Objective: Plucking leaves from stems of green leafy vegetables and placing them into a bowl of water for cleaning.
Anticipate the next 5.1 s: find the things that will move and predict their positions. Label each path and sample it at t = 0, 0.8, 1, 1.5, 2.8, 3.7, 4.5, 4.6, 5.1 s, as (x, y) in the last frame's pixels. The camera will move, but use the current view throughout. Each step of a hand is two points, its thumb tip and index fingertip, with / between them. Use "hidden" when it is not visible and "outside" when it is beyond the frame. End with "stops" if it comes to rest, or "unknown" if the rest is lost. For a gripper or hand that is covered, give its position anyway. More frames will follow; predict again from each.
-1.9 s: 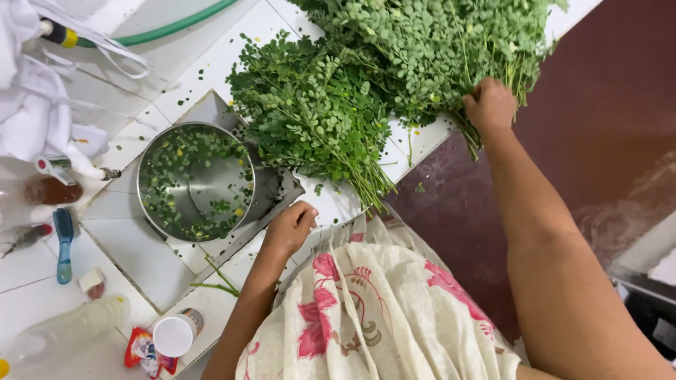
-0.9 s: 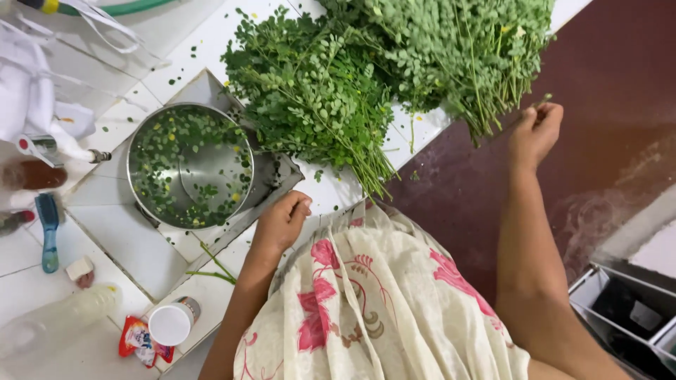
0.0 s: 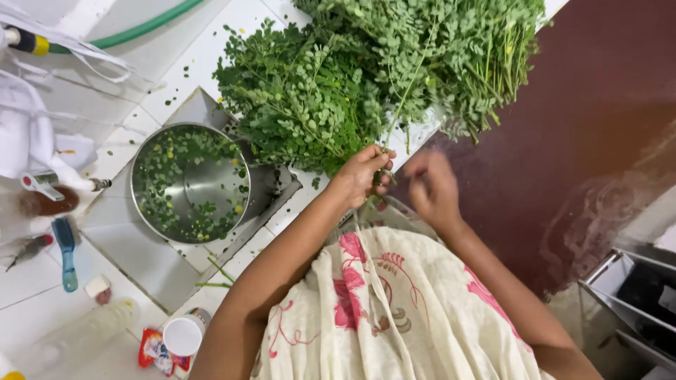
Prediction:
leafy moringa sprig: (417, 69) (367, 72) (334, 66) (255, 88) (249, 104) (229, 119) (238, 103) (224, 104) (245, 91)
bare green stem piece: hidden hidden hidden hidden hidden hidden (245, 257) (236, 265) (175, 321)
left hand: (389, 156)/(387, 160) (358, 186)/(363, 180) (330, 199)/(333, 188) (276, 228)/(274, 216) (255, 241)/(252, 232) (230, 226)/(223, 215) (246, 274)/(248, 262) (276, 278)/(278, 265) (191, 316)/(194, 297)
right hand: (411, 177)/(405, 174) (356, 149)/(356, 142) (324, 160)/(323, 147) (261, 158)/(258, 156) (270, 152)/(265, 155) (260, 181)/(256, 187) (250, 152)/(263, 141) (243, 158)/(257, 145) (249, 158)/(258, 155)

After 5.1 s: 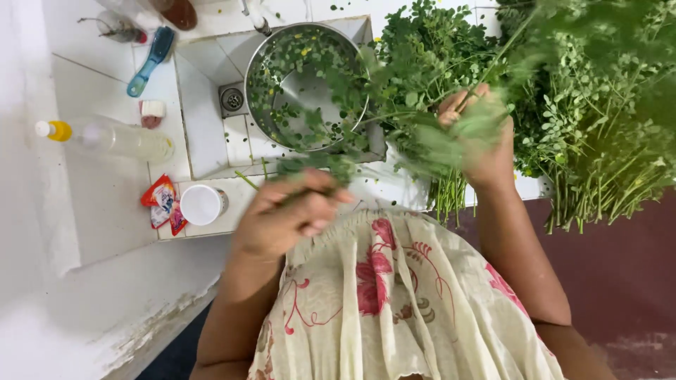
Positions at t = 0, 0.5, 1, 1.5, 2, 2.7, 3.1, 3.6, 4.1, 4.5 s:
leafy moringa sprig: (504, 55) (486, 60) (444, 64) (419, 76) (429, 72) (430, 73) (443, 70) (438, 69) (409, 68) (414, 66)
bare green stem piece: (308, 193) (278, 194) (256, 194) (365, 147) (380, 131) (383, 149) (313, 121) (297, 188) (321, 122) (329, 157)
left hand: (325, 199)/(338, 186) (291, 200)/(295, 186) (294, 201)/(279, 178) (364, 144)/(371, 138) (376, 136)/(374, 131) (387, 154)/(392, 149) (341, 135)/(341, 124) (295, 200)/(298, 184) (347, 135)/(342, 132) (352, 175)/(352, 167)
right hand: (444, 110)/(449, 112) (423, 139)/(427, 138) (407, 139)/(416, 135) (388, 153)/(392, 147) (407, 138)/(401, 141) (422, 135)/(422, 132) (439, 124)/(439, 122) (429, 117)/(436, 114) (402, 123)/(407, 117) (420, 117)/(409, 115)

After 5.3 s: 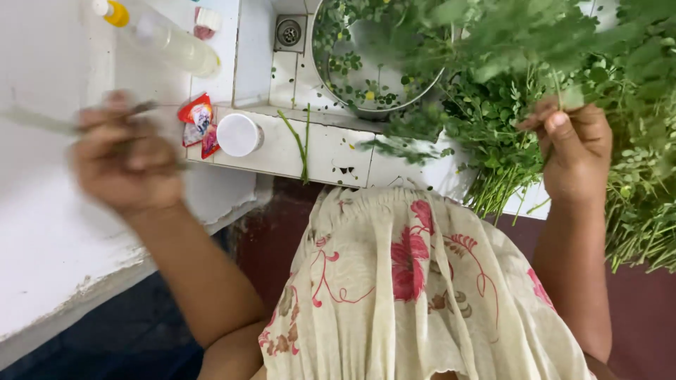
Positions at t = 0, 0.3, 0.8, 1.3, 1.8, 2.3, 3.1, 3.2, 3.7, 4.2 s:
leafy moringa sprig: (539, 47) (615, 42) (599, 79) (589, 44) (534, 30) (475, 18) (369, 93) (370, 91) (373, 55) (364, 47)
bare green stem piece: (106, 121) (51, 223) (254, 165) (255, 159) hidden hidden hidden hidden hidden hidden
left hand: (125, 131)/(118, 105) (8, 219)/outside (262, 167)/(261, 168) (280, 178)/(247, 150) (314, 151)/(311, 135) (387, 83)/(394, 79) (346, 88)/(344, 94) (342, 92)/(340, 98) (322, 60)/(322, 58) (307, 49)/(317, 42)
right hand: (552, 116)/(551, 116) (585, 108)/(587, 111) (638, 101)/(626, 102) (597, 95)/(596, 101) (488, 73)/(493, 75) (429, 62)/(436, 46) (384, 104)/(386, 107) (389, 109)/(391, 111) (428, 68)/(427, 55) (424, 121)/(418, 125)

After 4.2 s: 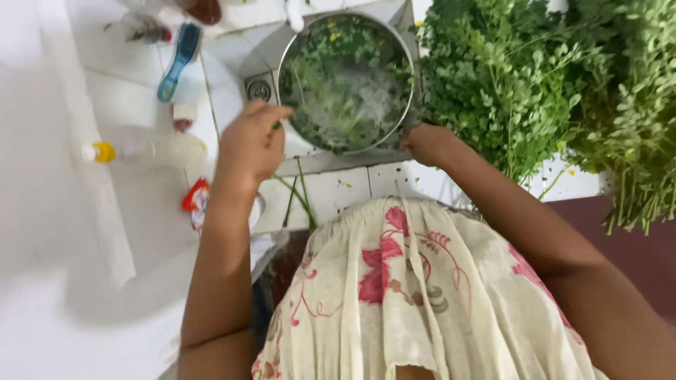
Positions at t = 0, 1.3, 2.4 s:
leafy moringa sprig: (333, 102) (439, 98) (520, 163)
left hand: (280, 128)/(288, 117) (428, 192)/(431, 162) (445, 164)/(454, 161)
right hand: (411, 146)/(406, 149) outside (588, 156)/(595, 146)

